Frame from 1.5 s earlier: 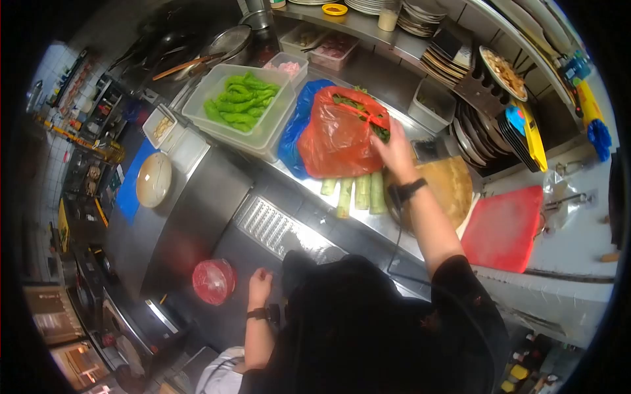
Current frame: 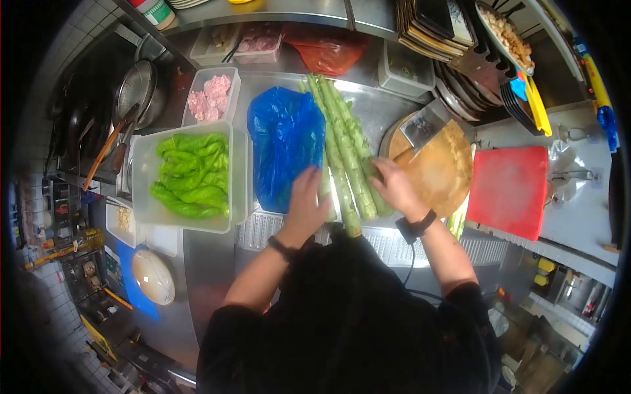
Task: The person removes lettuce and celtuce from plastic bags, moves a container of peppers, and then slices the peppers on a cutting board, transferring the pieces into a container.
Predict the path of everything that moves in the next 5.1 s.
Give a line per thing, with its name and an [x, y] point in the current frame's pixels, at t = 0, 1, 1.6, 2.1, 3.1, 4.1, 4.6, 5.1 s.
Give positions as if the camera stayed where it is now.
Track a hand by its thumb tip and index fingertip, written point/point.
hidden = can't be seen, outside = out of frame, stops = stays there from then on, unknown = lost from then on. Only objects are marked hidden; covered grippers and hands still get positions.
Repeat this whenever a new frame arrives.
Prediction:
blue plastic bag: [285, 146] [300, 135] [346, 98] [331, 56] [323, 51] stops
bunch of celtuce stalks: [343, 150] [355, 153] [355, 153] [355, 153] [340, 155] [296, 161] [280, 172] [280, 172]
large clear tub of green peppers: [187, 177] [187, 177] [187, 177] [187, 177] [188, 173] [186, 173] [186, 174] [175, 172]
left hand: [328, 196]/[318, 171] [311, 169]/[318, 156] [351, 150]/[359, 140] [343, 156]/[344, 127] [187, 216]/[181, 208] [176, 212]/[181, 207] [148, 213]/[148, 213] [134, 218]/[130, 212]
right hand: [372, 179]/[373, 160] [324, 184]/[305, 184] [346, 149]/[337, 140] [339, 68]/[339, 62] [360, 212]/[383, 191] [301, 215]/[318, 191] [230, 194]/[246, 186] [212, 187]/[223, 186]

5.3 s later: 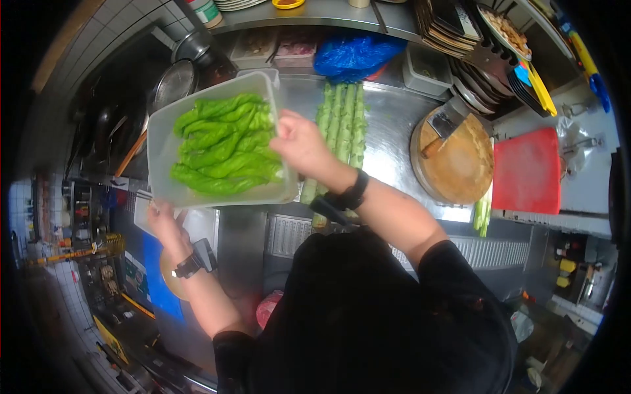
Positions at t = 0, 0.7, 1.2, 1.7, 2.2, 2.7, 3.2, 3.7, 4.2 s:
large clear tub of green peppers: [220, 144] [398, 165] [377, 146] [340, 144] [371, 138] [503, 158] [494, 165] [500, 173] [487, 170]
round wooden chopping block: [453, 155] [453, 155] [453, 155] [447, 157] [425, 152] [420, 148] stops
left hand: [168, 200]/[162, 195] [345, 199]/[345, 180] [339, 210]/[335, 185] [322, 224]/[316, 205] [340, 213]/[331, 191] [491, 196]/[494, 193] [447, 183]/[444, 179] [320, 206]/[314, 199] [257, 219]/[245, 226]
right hand: [275, 144]/[291, 143] [474, 142]/[477, 142] [502, 152]/[500, 149] [491, 163]/[485, 161] [472, 163]/[465, 158] [518, 212]/[514, 201] [504, 210]/[499, 209] [496, 219]/[494, 215] [490, 206]/[483, 204]

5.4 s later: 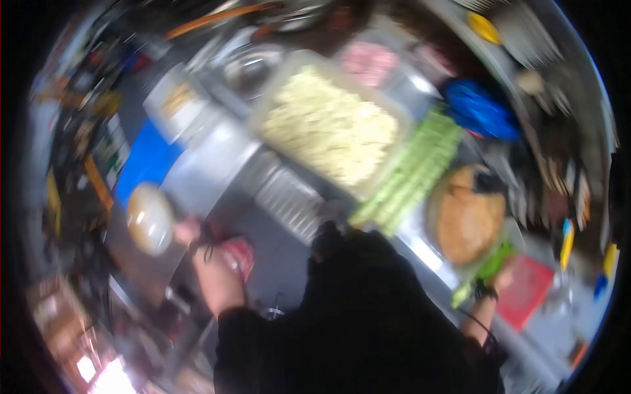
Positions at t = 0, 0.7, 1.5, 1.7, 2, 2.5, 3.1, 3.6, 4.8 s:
cleaver with wooden handle: [485, 182] [485, 182] [482, 189] [475, 202] [386, 207] [373, 206] [460, 211] [464, 216] [470, 205]
small clear tub with pepper pieces: [510, 159] [510, 159] [513, 165] [518, 175] [502, 186] [437, 160] stops
long green pepper: hidden hidden hidden hidden hidden hidden hidden [511, 266] [492, 222]
left hand: [182, 216]/[176, 215] [245, 203]/[232, 186] [468, 206]/[477, 197] [450, 226]/[467, 212] [369, 258]/[377, 234] [357, 243]/[370, 220] [427, 244]/[439, 227] [436, 254]/[447, 237] [445, 232]/[467, 218]
right hand: [512, 259]/[513, 257] [516, 217]/[520, 212] [524, 184]/[526, 182] [526, 197]/[528, 196] [506, 228]/[509, 225] [433, 208]/[434, 204] [491, 269]/[498, 264] [506, 266]/[512, 259] [491, 226]/[494, 224]

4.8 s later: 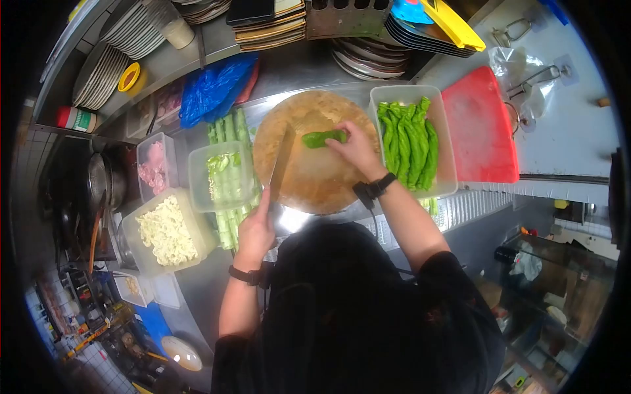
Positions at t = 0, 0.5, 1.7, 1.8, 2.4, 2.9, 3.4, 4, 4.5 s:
cleaver with wooden handle: [281, 161] [322, 144] [313, 164] [330, 154] [329, 153] [324, 165] [330, 163] [336, 162] [348, 151]
long green pepper: [324, 138] [328, 142] [341, 148] [342, 147] [345, 154] [351, 154] [352, 151] [347, 158] [350, 158]
left hand: [268, 217]/[268, 187] [281, 207]/[300, 174] [277, 220]/[296, 191] [285, 216]/[306, 186] [295, 214]/[308, 183] [291, 221]/[305, 192] [292, 218]/[310, 190] [296, 215]/[312, 186] [310, 199]/[325, 171]
right hand: [326, 143]/[332, 134] [339, 148]/[341, 137] [356, 147]/[363, 152] [355, 146]/[365, 154] [354, 158]/[356, 152] [360, 168]/[361, 164] [359, 161]/[363, 158] stops

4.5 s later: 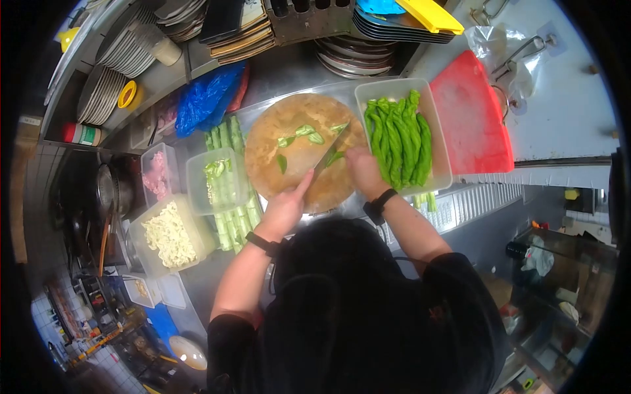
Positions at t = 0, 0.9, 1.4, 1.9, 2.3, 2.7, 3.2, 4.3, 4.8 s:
cleaver with wooden handle: [331, 150] [329, 164] [298, 160] [283, 166] [316, 154] [305, 157] [308, 164] [305, 161] [330, 152]
long green pepper: hidden hidden hidden [419, 112] [349, 132] [355, 133] [354, 135] [356, 150] [360, 145]
left hand: [297, 199]/[308, 171] [303, 207]/[305, 177] [286, 205]/[280, 175] [271, 213]/[267, 182] [276, 212]/[293, 182] [275, 211]/[289, 183] [275, 217]/[289, 188] [278, 217]/[288, 188] [287, 213]/[303, 183]
right hand: [350, 157]/[349, 159] [389, 142]/[395, 139] [375, 163]/[385, 154] [403, 148]/[403, 135] [338, 141]/[341, 139] [344, 136]/[348, 138] [345, 153]/[352, 146] [349, 162]/[347, 152] [355, 143]/[354, 147]

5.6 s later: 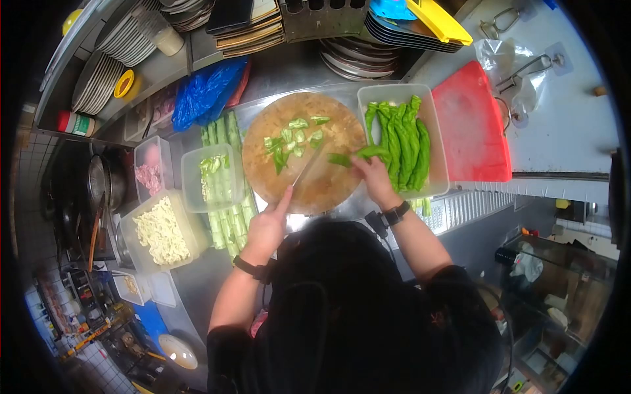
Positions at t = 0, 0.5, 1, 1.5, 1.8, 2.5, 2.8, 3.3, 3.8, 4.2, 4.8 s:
cleaver with wooden handle: [307, 165] [309, 168] [311, 173] [324, 167] [314, 172] [327, 164] [319, 170] [314, 173] [320, 168] [317, 166] [311, 170]
long green pepper: [360, 155] [351, 152] [346, 165] [341, 171] [347, 168] [356, 160] [349, 159] [347, 158] [336, 160] [331, 159] [335, 166]
right hand: [351, 157]/[352, 158] [341, 156]/[347, 161] [344, 175]/[346, 165] [350, 185]/[342, 174] [349, 179]/[344, 169] [364, 161]/[367, 151] [363, 158]/[364, 155] [365, 160]/[369, 165] [359, 163]/[362, 166] [341, 164]/[346, 152] [346, 173]/[349, 169]

